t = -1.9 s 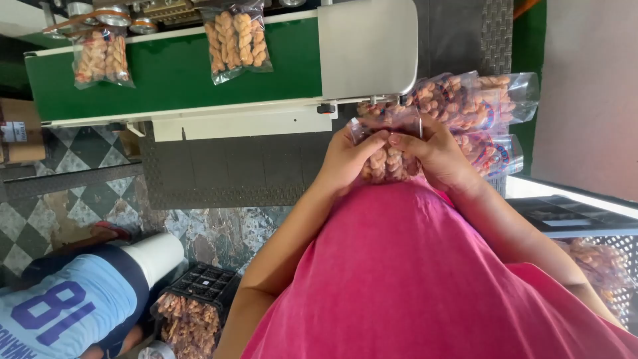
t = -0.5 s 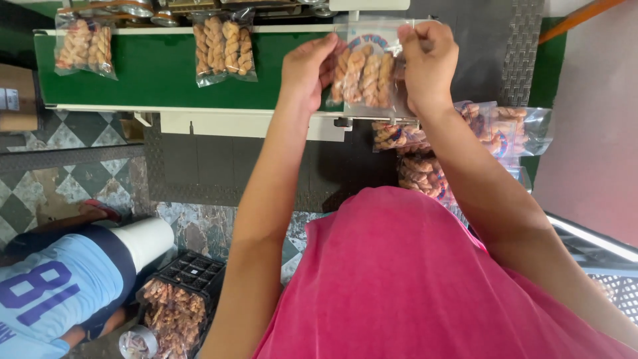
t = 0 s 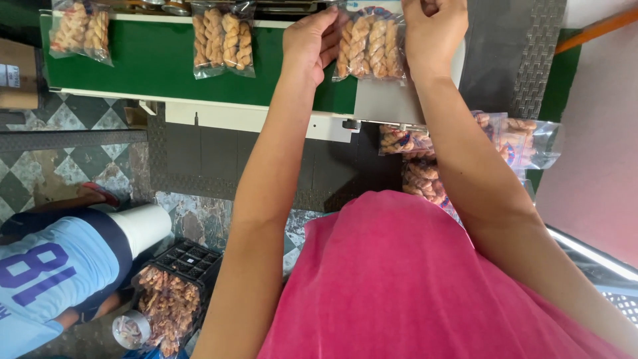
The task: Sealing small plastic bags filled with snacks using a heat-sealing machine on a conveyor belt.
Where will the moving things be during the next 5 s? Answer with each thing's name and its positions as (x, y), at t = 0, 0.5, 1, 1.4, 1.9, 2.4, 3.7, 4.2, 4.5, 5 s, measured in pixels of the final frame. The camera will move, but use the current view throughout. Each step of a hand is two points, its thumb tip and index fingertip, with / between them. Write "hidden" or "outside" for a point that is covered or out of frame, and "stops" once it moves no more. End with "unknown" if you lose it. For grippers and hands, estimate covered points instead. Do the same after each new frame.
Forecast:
clear bag of twisted snacks: (370, 44) (353, 52) (323, 87) stops
clear bag of twisted snacks: (423, 179) (423, 179) (423, 179) (433, 186) (420, 179) (434, 178) (429, 199) (421, 195) (413, 181) (415, 179)
left hand: (337, 10)/(336, 13) (324, 10)/(319, 13) (273, 63)/(277, 64) (268, 71)/(270, 71) (403, 203)/(418, 146) (439, 204)/(442, 179) (434, 220)/(440, 175) (424, 181)/(418, 171) (407, 145)/(397, 161) (422, 175)/(415, 161)
right hand: outside/(427, 21) outside/(415, 7) (424, 136)/(443, 152) (436, 191)/(452, 168) (413, 195)/(413, 195) (421, 202)/(436, 181) (427, 218)/(434, 190) (415, 193)/(419, 183) (418, 156)/(418, 156) (415, 192)/(419, 158)

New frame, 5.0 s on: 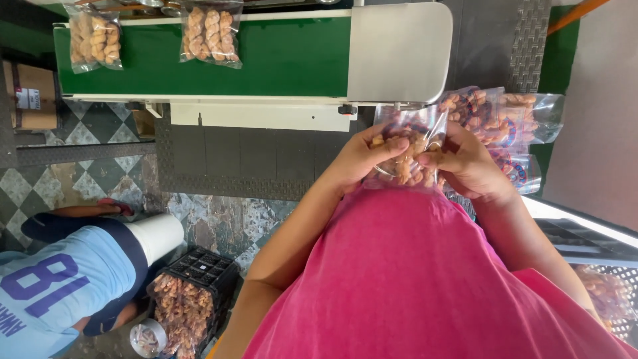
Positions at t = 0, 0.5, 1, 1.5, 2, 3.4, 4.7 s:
clear bag of twisted snacks: (408, 150) (411, 152) (417, 159) (408, 152) (402, 84) (356, 4) (264, 48)
left hand: (414, 145)/(407, 134) (422, 170)/(416, 147) (419, 150)/(417, 136) (398, 129)/(391, 139) (379, 75)/(377, 81) outside/(319, 10) (248, 44)/(250, 46)
right hand: (408, 162)/(410, 129) (413, 164)/(416, 140) (418, 161)/(426, 144) (416, 135)/(422, 132) (446, 56)/(432, 62) outside/(415, 2) (409, 53)/(417, 59)

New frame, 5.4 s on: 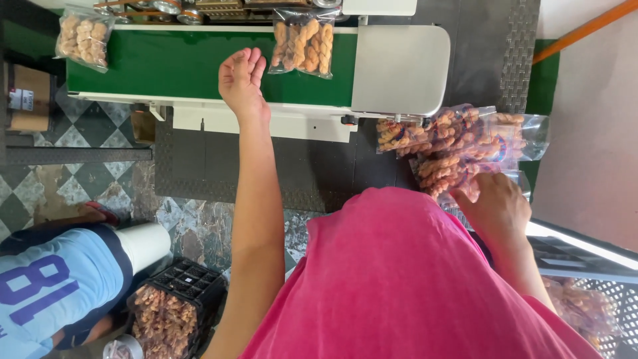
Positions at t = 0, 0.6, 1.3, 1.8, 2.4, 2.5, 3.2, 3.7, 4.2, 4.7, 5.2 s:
clear bag of twisted snacks: (447, 177) (433, 170) (430, 174) (428, 183) (432, 183) (433, 182) (425, 168) (421, 150) (424, 92) outside outside
left hand: (243, 52)/(242, 56) (403, 182)/(404, 126) (434, 207)/(427, 164) (430, 204)/(429, 156) (429, 198)/(417, 167) (420, 190)/(408, 164) (412, 145)/(406, 147) (390, 129)/(384, 135) (381, 90)/(378, 93) (343, 24)/(344, 27) (326, 13)/(322, 20)
right hand: (452, 191)/(472, 187) (444, 180)/(451, 187) (425, 194)/(426, 172) (430, 195)/(427, 162) (422, 205)/(423, 163) (431, 195)/(422, 155) (420, 148)/(424, 156) (432, 130)/(433, 133) (451, 79)/(435, 84) (410, 5)/(412, 20) outside/(399, 10)

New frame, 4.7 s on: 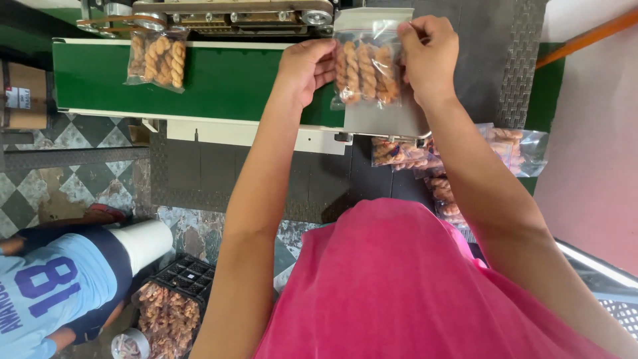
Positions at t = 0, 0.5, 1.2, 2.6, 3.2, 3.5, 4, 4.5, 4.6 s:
clear bag of twisted snacks: (367, 66) (342, 58) (177, 81) stops
clear bag of twisted snacks: (399, 153) (399, 153) (399, 153) (401, 198) (410, 189) (412, 196) (404, 196) (401, 185) (406, 182)
left hand: (336, 43)/(337, 45) (317, 32)/(314, 37) (265, 63)/(267, 61) (391, 210)/(393, 184) (414, 218)/(409, 191) (410, 202)/(405, 189) (394, 177)/(388, 172) (389, 163)/(385, 165) (398, 170)/(394, 164)
right hand: (405, 25)/(407, 41) (386, 14)/(394, 28) (395, 45)/(398, 51) (412, 186)/(428, 189) (400, 209)/(411, 179) (398, 205)/(407, 190) (392, 191)/(403, 187) (401, 178)/(409, 180) (405, 173)/(411, 172)

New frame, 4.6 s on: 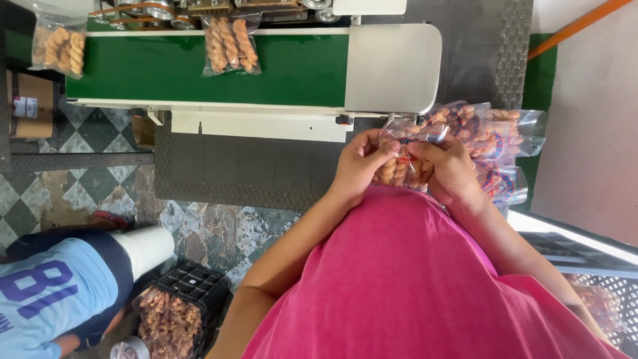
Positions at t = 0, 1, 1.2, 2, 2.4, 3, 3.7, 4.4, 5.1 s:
clear bag of twisted snacks: (407, 158) (394, 152) (395, 137) (376, 63) (359, 33) (340, 37) (306, 43) stops
clear bag of twisted snacks: hidden hidden hidden (444, 174) (444, 174) (449, 175) (456, 176) (445, 182) (428, 154)
left hand: (398, 142)/(394, 138) (373, 123)/(370, 130) (372, 116)/(367, 121) (352, 46)/(351, 48) (331, 19)/(333, 25) (315, 16)/(312, 23) (271, 118)/(276, 123) (399, 182)/(405, 151) (411, 159)/(411, 143)
right hand: (405, 146)/(412, 146) (404, 135)/(408, 129) (416, 108)/(413, 113) (406, 35)/(404, 44) (391, 2)/(400, 21) (379, 1)/(389, 13) (449, 176)/(471, 167) (463, 202)/(451, 199) (444, 204)/(465, 127)

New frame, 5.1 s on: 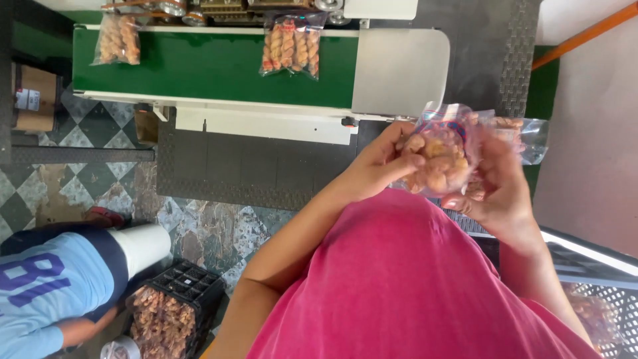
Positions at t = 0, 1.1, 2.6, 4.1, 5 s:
clear bag of twisted snacks: (439, 155) (433, 166) (426, 176) (400, 107) (358, 46)
left hand: (421, 160)/(421, 144) (432, 193)/(425, 160) (441, 195)/(435, 165) (377, 83)/(371, 88) (332, 17)/(328, 25)
right hand: (452, 206)/(474, 131) (434, 198)/(454, 184) (428, 187)/(429, 167) (426, 85)/(430, 90) (399, 4)/(405, 15)

